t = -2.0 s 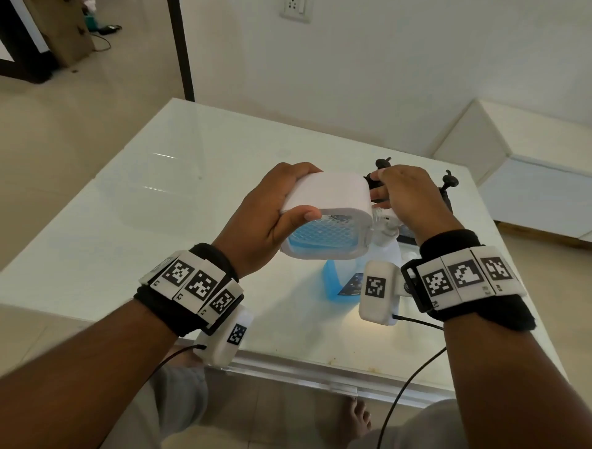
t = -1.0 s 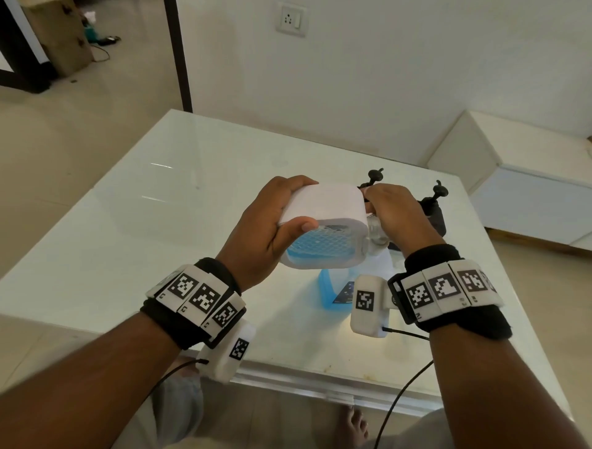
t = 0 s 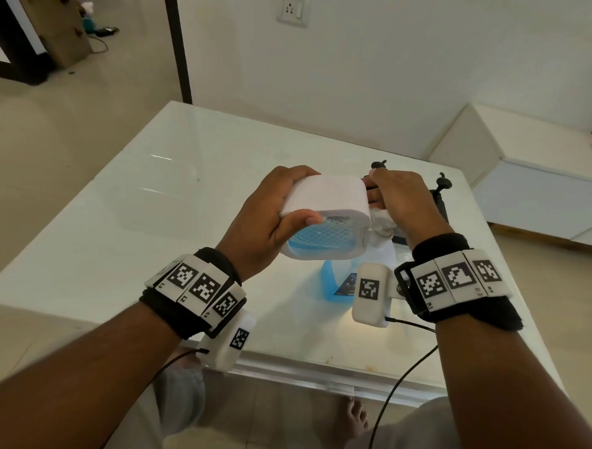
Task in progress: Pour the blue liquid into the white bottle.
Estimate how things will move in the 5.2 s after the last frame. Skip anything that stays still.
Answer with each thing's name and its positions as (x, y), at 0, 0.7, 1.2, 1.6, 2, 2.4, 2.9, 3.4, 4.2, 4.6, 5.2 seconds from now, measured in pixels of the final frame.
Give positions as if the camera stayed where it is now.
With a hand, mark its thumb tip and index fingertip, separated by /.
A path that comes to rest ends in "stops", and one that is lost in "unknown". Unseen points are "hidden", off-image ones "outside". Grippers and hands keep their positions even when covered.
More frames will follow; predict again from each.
left hand: (317, 205)/(311, 171) (317, 205)/(312, 174) (317, 201)/(312, 172) (316, 201)/(311, 172) (317, 200)/(311, 173) (316, 200)/(309, 172) (316, 200)/(310, 171) (315, 199)/(309, 172) (315, 198)/(310, 173) (308, 196)/(309, 173) (295, 196)/(309, 173)
right hand: (369, 177)/(355, 186) (372, 178)/(366, 197) (373, 183)/(359, 200) (370, 168)/(356, 186) (376, 179)/(360, 193) (374, 170)/(364, 188) (378, 173)/(357, 193) (375, 171)/(360, 190) (391, 164)/(358, 187) (377, 169)/(351, 195) (382, 168)/(354, 190)

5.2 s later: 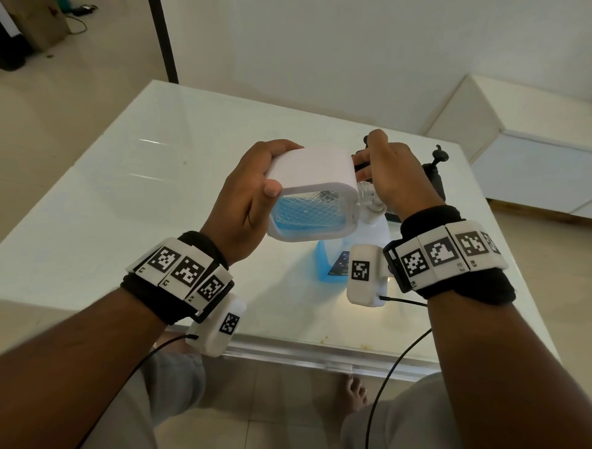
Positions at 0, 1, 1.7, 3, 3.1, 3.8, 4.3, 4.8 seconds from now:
left hand: (274, 169)/(294, 147) (297, 174)/(293, 147) stops
right hand: (372, 138)/(344, 164) (366, 146)/(344, 171) (365, 147)/(344, 167) (381, 135)/(367, 150) (382, 132)/(370, 147) (381, 136)/(377, 141) (376, 139)/(367, 145) (379, 147)/(375, 160)

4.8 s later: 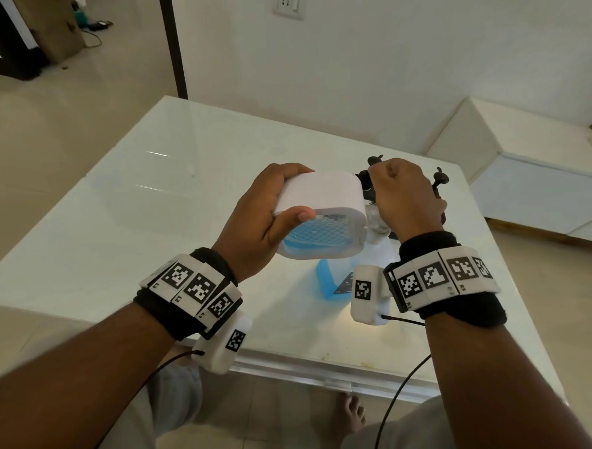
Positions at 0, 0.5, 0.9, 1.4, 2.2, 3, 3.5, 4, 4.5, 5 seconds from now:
left hand: (307, 199)/(306, 168) (307, 198)/(304, 169) (306, 197)/(305, 169) (306, 196)/(307, 169) (310, 195)/(304, 167) (324, 216)/(305, 170) stops
right hand: (382, 170)/(378, 181) (383, 162)/(375, 172) (375, 162)/(367, 171) (370, 169)/(358, 181) (367, 168)/(350, 187) (375, 167)/(355, 179) (374, 168)/(357, 179) (371, 173)/(354, 181) (370, 168)/(351, 179) (370, 165)/(352, 178)

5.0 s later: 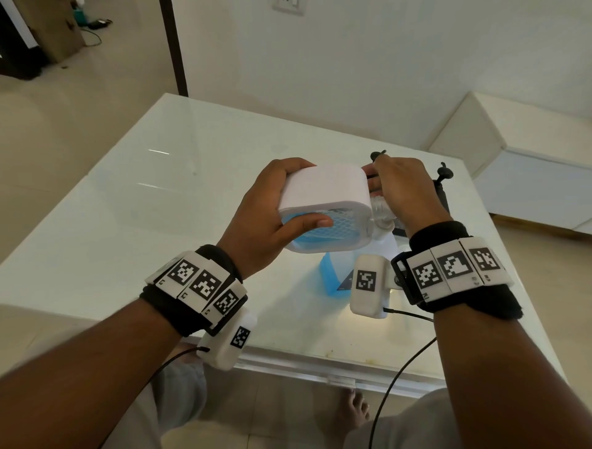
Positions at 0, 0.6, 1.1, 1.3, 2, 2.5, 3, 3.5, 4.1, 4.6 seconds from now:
left hand: (326, 214)/(307, 165) (328, 214)/(307, 166) (325, 213)/(308, 165) (325, 214)/(308, 166) (329, 210)/(307, 166) (304, 190)/(308, 164) (306, 192)/(306, 163) (307, 191)/(307, 163) (290, 186)/(307, 162) (294, 186)/(308, 162)
right hand: (374, 161)/(356, 174) (371, 162)/(354, 174) (374, 172)/(356, 178) (374, 162)/(357, 174) (374, 171)/(356, 180) (376, 166)/(356, 178) (378, 162)/(366, 178) (381, 165)/(371, 173) (381, 160)/(369, 168) (385, 156)/(372, 164)

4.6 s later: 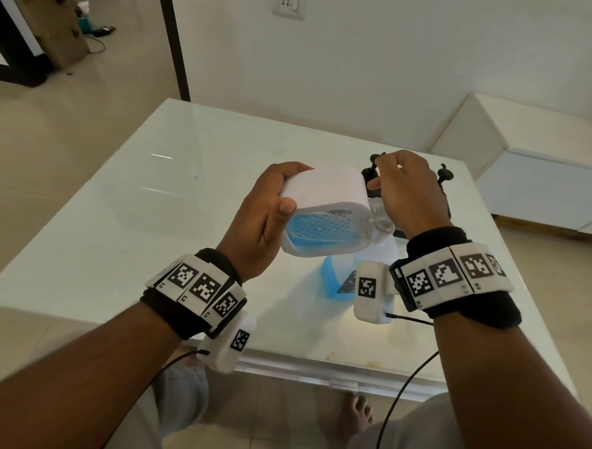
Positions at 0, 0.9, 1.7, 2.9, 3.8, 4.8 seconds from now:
right hand: (383, 159)/(371, 167) (378, 170)/(362, 182) (377, 165)/(360, 181) (375, 164)/(357, 182) (373, 165)/(356, 184) (379, 164)/(354, 181)

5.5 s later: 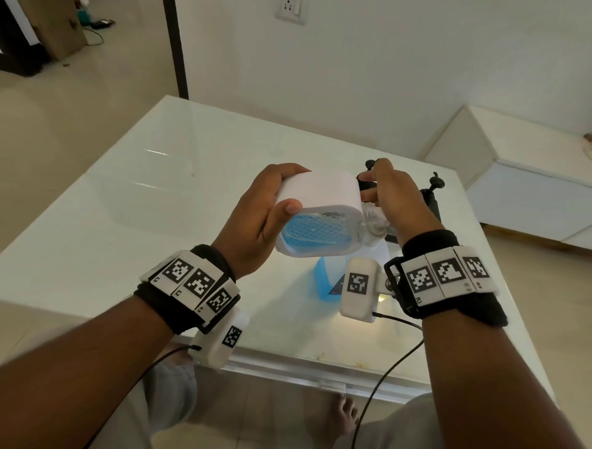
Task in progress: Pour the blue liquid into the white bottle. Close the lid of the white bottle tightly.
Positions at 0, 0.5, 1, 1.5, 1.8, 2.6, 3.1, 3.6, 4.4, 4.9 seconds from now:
white square dispenser bottle with clear window: (319, 214) (320, 214) (319, 213) (314, 214) (307, 211) (275, 222) (265, 235) (269, 249) stops
translucent pump bottle of blue liquid: (347, 264) (348, 265) (347, 264) (350, 263) (350, 263) (350, 263) (350, 263) (350, 263) (350, 263) (359, 268)
left hand: (295, 191)/(303, 168) (295, 190)/(303, 169) (295, 191)/(303, 168) (282, 189)/(294, 170) (265, 184)/(281, 171) (250, 200)/(249, 174) (250, 238)/(245, 202) (252, 257)/(250, 224) (257, 256)/(258, 218) (255, 254)/(259, 220)
right hand: (377, 166)/(356, 179) (375, 171)/(358, 186) (373, 173)/(356, 187) (382, 141)/(352, 158) (334, 183)/(332, 164) (274, 219)/(284, 180) (263, 234)/(279, 206) (272, 252)/(286, 219) (362, 266)/(381, 206) (361, 269)/(380, 231)

